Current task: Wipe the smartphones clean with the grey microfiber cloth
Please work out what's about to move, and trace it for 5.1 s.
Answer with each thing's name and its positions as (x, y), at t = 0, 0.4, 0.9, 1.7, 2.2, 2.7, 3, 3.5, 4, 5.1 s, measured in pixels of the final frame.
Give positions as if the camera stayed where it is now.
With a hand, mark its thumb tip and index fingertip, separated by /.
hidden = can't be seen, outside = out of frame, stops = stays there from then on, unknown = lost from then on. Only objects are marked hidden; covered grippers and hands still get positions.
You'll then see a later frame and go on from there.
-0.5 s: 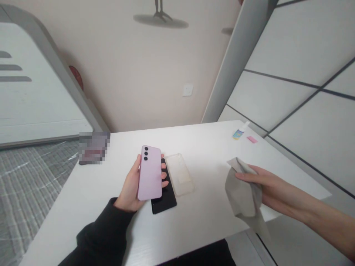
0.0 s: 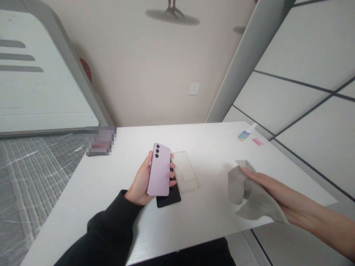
lilac smartphone: (160, 171) (159, 172) (162, 174) (165, 175) (168, 184) (166, 183) (165, 183) (163, 185) (161, 187) (166, 190)
grey microfiber cloth: (251, 195) (256, 213) (234, 199) (208, 152) (172, 157) (165, 172) (168, 160) (167, 176) (168, 175) (169, 179)
left hand: (155, 152)/(173, 156) (155, 154)/(174, 157) (157, 154)/(178, 160) (157, 154)/(181, 156) (160, 158)/(178, 157) (161, 157)/(178, 158) (162, 158)/(176, 161) (164, 160)/(180, 162) (164, 159)/(177, 159) (174, 161)/(180, 159)
right hand: (235, 172)/(233, 180) (228, 178)/(225, 190) (221, 173)/(220, 177) (198, 157)/(192, 149) (153, 217)/(158, 166) (152, 231)/(153, 173) (152, 211)/(160, 160) (161, 230)/(154, 178) (168, 213)/(156, 175) (176, 193)/(168, 170)

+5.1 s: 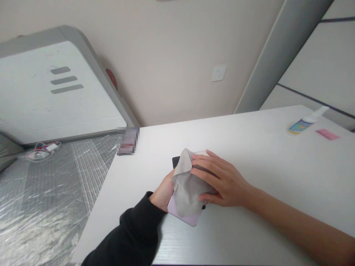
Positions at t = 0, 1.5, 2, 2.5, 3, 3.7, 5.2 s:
lilac smartphone: (187, 197) (183, 170) (185, 181) (187, 197) (190, 182) (192, 170) (198, 174)
grey microfiber cloth: (190, 184) (179, 192) (185, 179) (196, 187) (197, 173) (187, 180) (200, 158)
left hand: (196, 164)/(203, 161) (173, 150)/(198, 157) unknown
right hand: (198, 202)/(189, 173) (191, 230)/(176, 195) (190, 189)/(180, 170) (211, 188)/(205, 179) (208, 192)/(192, 169) (191, 216)/(182, 176) (199, 194)/(193, 156)

